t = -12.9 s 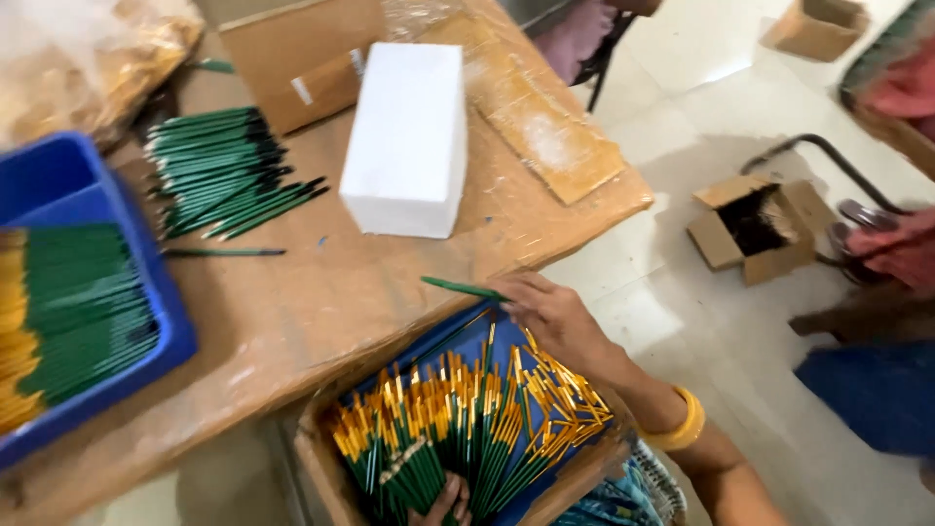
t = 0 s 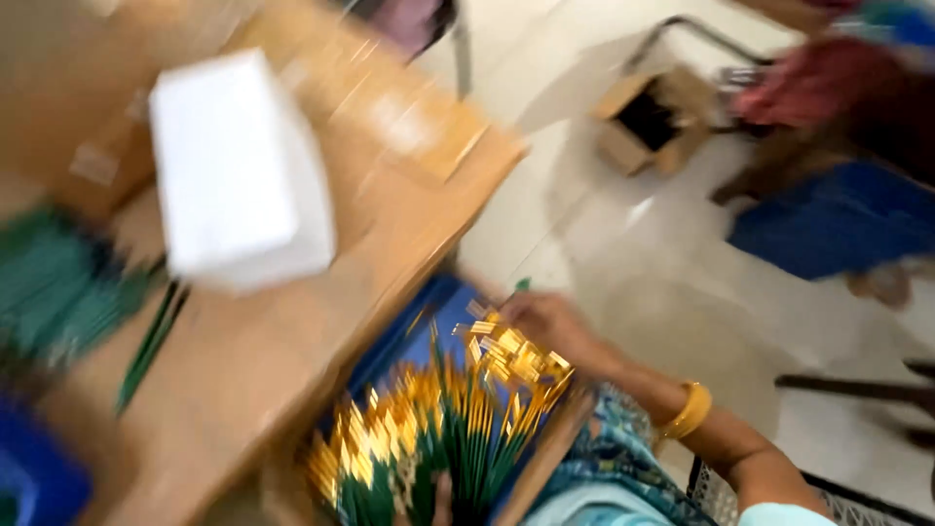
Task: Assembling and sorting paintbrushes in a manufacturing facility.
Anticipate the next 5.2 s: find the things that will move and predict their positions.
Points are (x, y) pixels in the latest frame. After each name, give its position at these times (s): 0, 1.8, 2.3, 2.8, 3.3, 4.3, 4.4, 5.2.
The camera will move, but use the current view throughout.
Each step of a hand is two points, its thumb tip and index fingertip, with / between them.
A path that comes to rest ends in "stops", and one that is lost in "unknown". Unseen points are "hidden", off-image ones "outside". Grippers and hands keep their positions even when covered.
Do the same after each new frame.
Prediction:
bundle of green brush handles: (415, 494) hidden hidden (427, 487) (434, 518) outside outside (483, 491)
right hand: (505, 326)/(496, 323) (454, 403)/(464, 389) (466, 371)/(467, 362) (467, 382)/(461, 384) (460, 420)/(463, 427) (425, 427)/(425, 434) (425, 430)/(425, 438) (464, 460)/(438, 451)

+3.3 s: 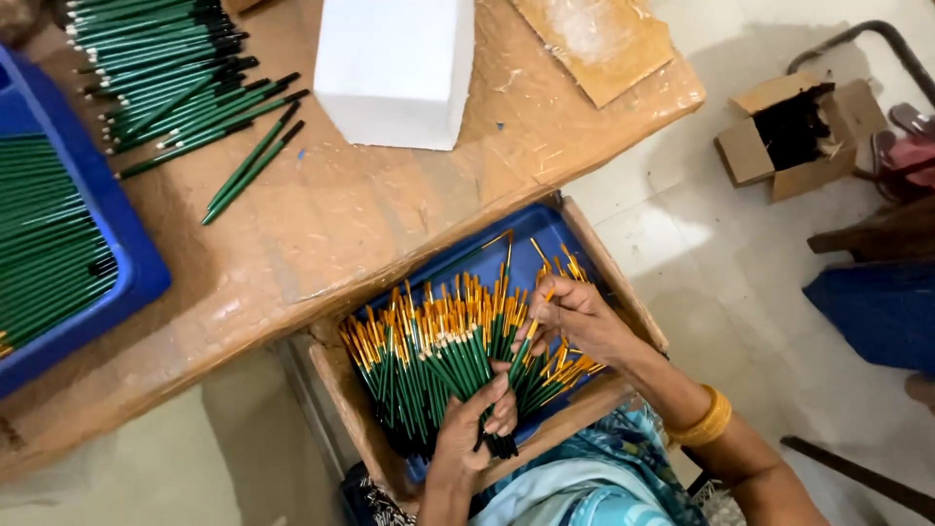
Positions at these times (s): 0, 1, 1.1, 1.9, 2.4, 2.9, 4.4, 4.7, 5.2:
bundle of green brush handles: (467, 374) (429, 380) (431, 377) (515, 374) (471, 361) (433, 385) (403, 412) (411, 389) (456, 403)
gold ferrule brush tip: hidden hidden hidden hidden hidden hidden hidden (467, 302) (483, 340)
left hand: (499, 380)/(505, 366) (464, 380)/(469, 362) (465, 379)/(471, 360) (536, 377)/(530, 360) (491, 356)/(490, 347) (460, 383)/(464, 377) (425, 406)/(424, 387) (440, 388)/(444, 369) (454, 410)/(449, 381)
right hand: (541, 303)/(538, 311) (496, 293)/(491, 300) (498, 296)/(493, 303) (545, 338)/(522, 318) (561, 296)/(532, 279) (514, 259)/(499, 255) (407, 295)/(404, 284) (466, 300)/(464, 305) (485, 331)/(488, 335)

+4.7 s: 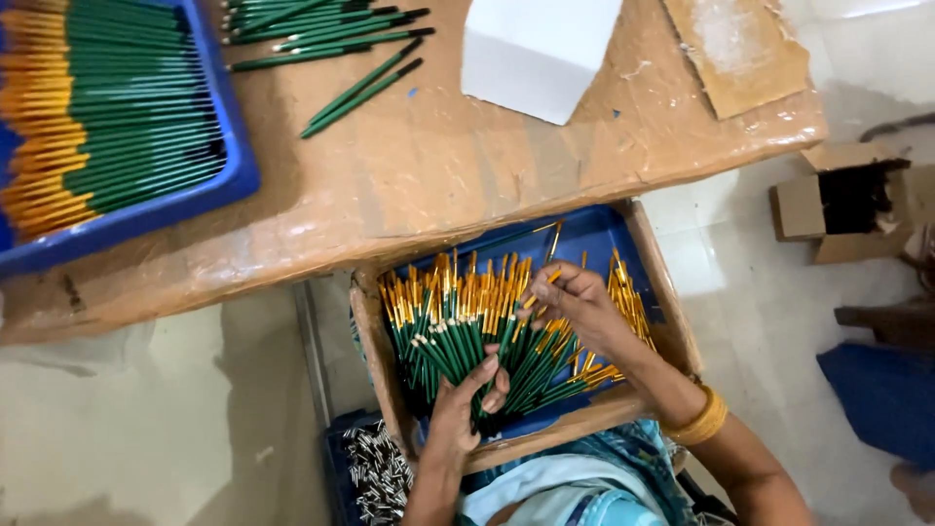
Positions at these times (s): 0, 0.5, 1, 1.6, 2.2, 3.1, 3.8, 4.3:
bundle of green brush handles: (459, 357) (498, 383) (448, 394) (481, 361) (522, 391) (499, 356) (495, 391) (494, 352)
gold ferrule brush tip: (542, 288) (537, 330) hidden hidden hidden hidden hidden hidden
gold ferrule brush tip: hidden hidden hidden (584, 297) (553, 337) hidden hidden hidden
left hand: (490, 364)/(495, 347) (492, 390)/(497, 359) (473, 398)/(475, 387) (513, 374)/(517, 358) (515, 400)/(521, 366) (528, 370)/(535, 360) (508, 394)/(492, 379) (527, 364)/(529, 344)
right hand: (542, 286)/(537, 290) (542, 322)/(542, 327) (593, 284)/(592, 275) (583, 295)/(572, 302) (557, 325)/(557, 341) (595, 292)/(585, 297) (579, 277)/(591, 272) (593, 283)/(589, 283)

